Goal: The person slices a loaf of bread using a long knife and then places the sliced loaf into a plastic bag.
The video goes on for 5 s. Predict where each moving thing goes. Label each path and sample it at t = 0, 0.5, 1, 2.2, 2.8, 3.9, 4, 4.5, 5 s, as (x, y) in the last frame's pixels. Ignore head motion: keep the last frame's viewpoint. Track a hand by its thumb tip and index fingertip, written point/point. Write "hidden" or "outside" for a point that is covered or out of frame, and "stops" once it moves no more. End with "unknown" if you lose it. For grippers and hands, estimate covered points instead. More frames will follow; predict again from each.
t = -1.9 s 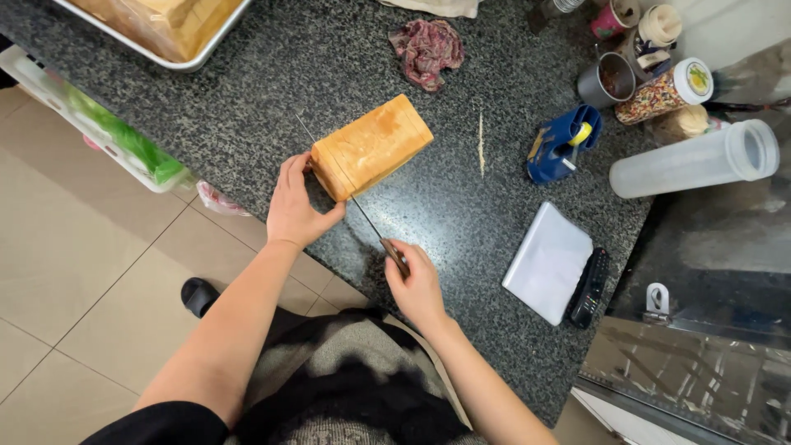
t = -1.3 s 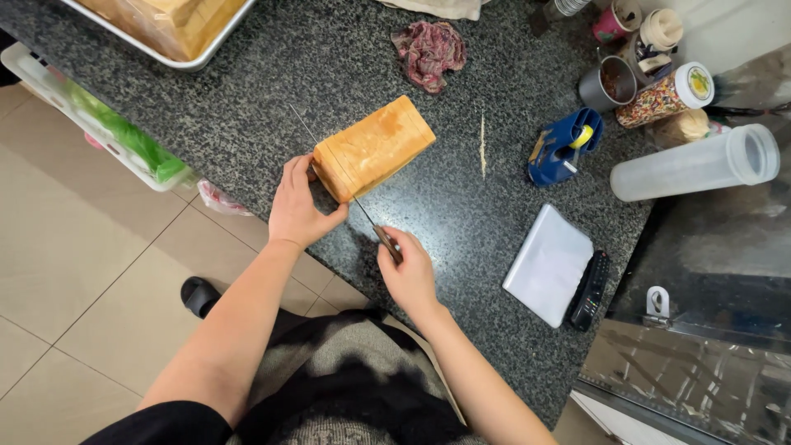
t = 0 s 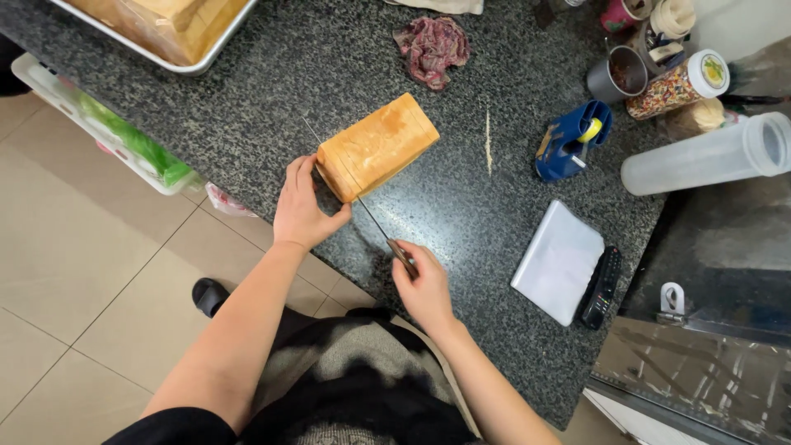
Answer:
long bread knife with dark handle: (360, 199) (349, 185) (358, 199) (371, 214) (345, 177) (369, 216) (373, 222) (345, 177) (374, 221)
right hand: (397, 260)/(398, 243) (383, 242)/(385, 225) (392, 256)/(395, 238) (406, 272)/(406, 255) (377, 234)/(379, 216) (403, 275)/(406, 256) (408, 281)/(409, 262) (379, 240)/(382, 221) (406, 277)/(407, 259)

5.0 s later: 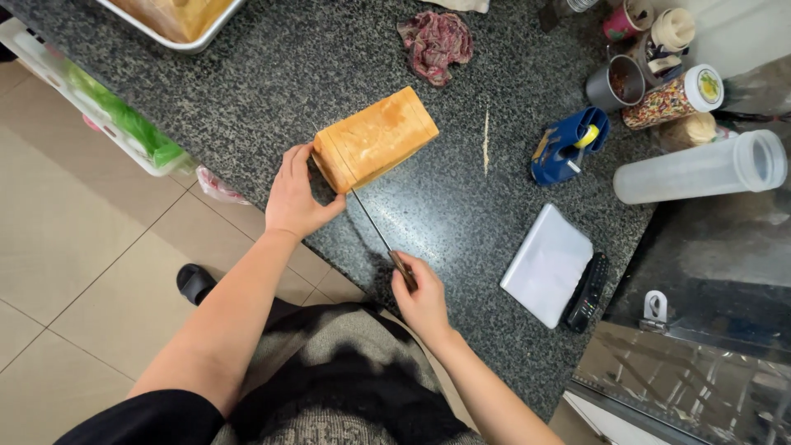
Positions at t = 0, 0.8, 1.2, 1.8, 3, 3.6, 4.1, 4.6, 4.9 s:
long bread knife with dark handle: (367, 214) (370, 217) (336, 163) (364, 207) (334, 157) (355, 194) (351, 190) (338, 168) (345, 179)
right hand: (397, 272)/(398, 254) (401, 277)/(403, 259) (368, 225)/(371, 209) (396, 266)/(398, 248) (365, 220)/(368, 203) (386, 256)/(388, 240) (383, 253)/(386, 236) (370, 230)/(372, 214) (377, 241)/(378, 225)

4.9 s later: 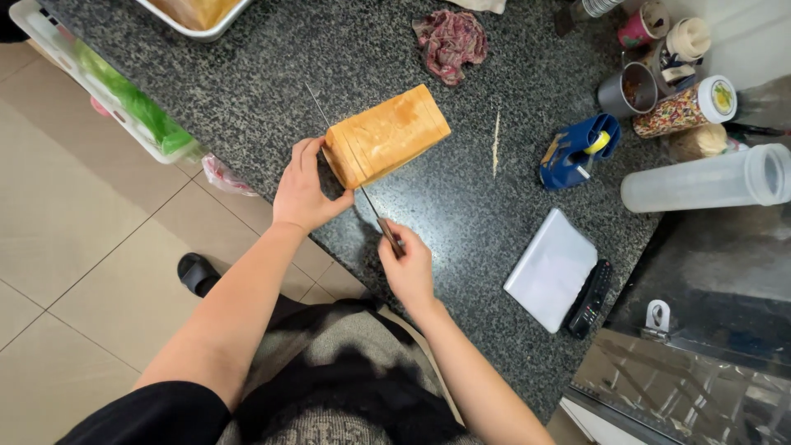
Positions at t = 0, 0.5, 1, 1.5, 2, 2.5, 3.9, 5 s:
long bread knife with dark handle: (356, 174) (360, 181) (366, 197) (347, 156) (370, 205) (349, 161) (359, 185) (346, 154)
right hand: (384, 238)/(386, 223) (387, 244)/(390, 229) (395, 261)/(398, 245) (373, 218)/(376, 202) (398, 266)/(402, 248) (378, 227)/(382, 211) (386, 248)/(388, 233) (373, 220)/(376, 203)

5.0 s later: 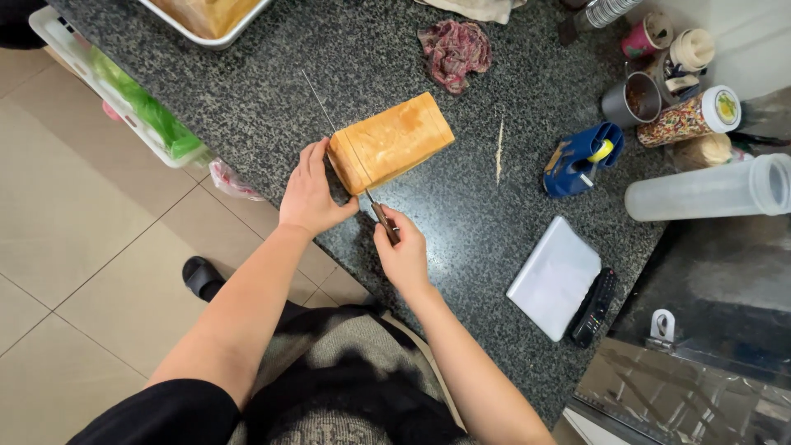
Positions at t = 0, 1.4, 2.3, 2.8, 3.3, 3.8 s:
long bread knife with dark handle: (352, 161) (369, 201) (364, 195) (366, 197) (346, 158) (374, 212)
right hand: (378, 226)/(381, 209) (395, 264)/(398, 249) (391, 255)/(395, 243) (394, 260)/(397, 246) (372, 222)/(376, 208) (399, 272)/(403, 255)

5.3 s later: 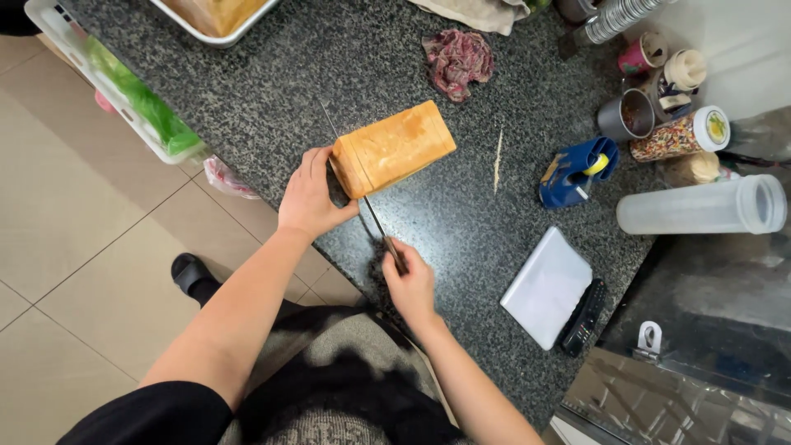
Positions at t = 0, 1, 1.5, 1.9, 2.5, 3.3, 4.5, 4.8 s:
long bread knife with dark handle: (363, 192) (375, 218) (354, 167) (378, 223) (360, 187) (359, 183) (372, 217) (351, 172)
right hand: (387, 255)/(391, 241) (400, 280)/(404, 264) (379, 232)/(382, 216) (401, 285)/(406, 268) (382, 249)/(385, 235) (382, 244)/(386, 230) (398, 279)/(402, 264) (375, 236)/(380, 218)

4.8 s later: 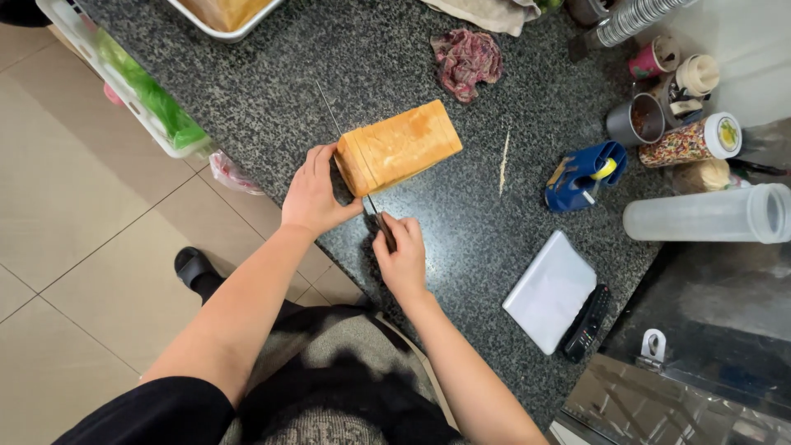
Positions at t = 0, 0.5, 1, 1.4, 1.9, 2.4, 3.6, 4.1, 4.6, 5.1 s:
golden rectangular bread loaf: (398, 148) (397, 149) (398, 149) (400, 149) (400, 151) (401, 151) (403, 168) (399, 168) (397, 166) (399, 15)
long bread knife with dark handle: (357, 169) (376, 215) (364, 183) (369, 197) (372, 212) (361, 193) (397, 206) (464, 241) (470, 226) (470, 226)
left hand: (358, 201)/(332, 145) (359, 203)/(332, 145) (360, 203)/(333, 145) (360, 202)/(335, 144) (360, 201)/(336, 145) (357, 201)/(337, 145) (363, 216)/(342, 161) (359, 225)/(333, 157) (369, 161)/(368, 166) (368, 60)/outside
right hand: (380, 235)/(385, 217) (398, 277)/(402, 260) (384, 246)/(387, 223) (389, 258)/(388, 237) (395, 273)/(394, 250) (383, 255)/(382, 231) (396, 248)/(406, 223) (452, 299)/(461, 281) (447, 126)/(450, 130) (450, 51)/(456, 40)

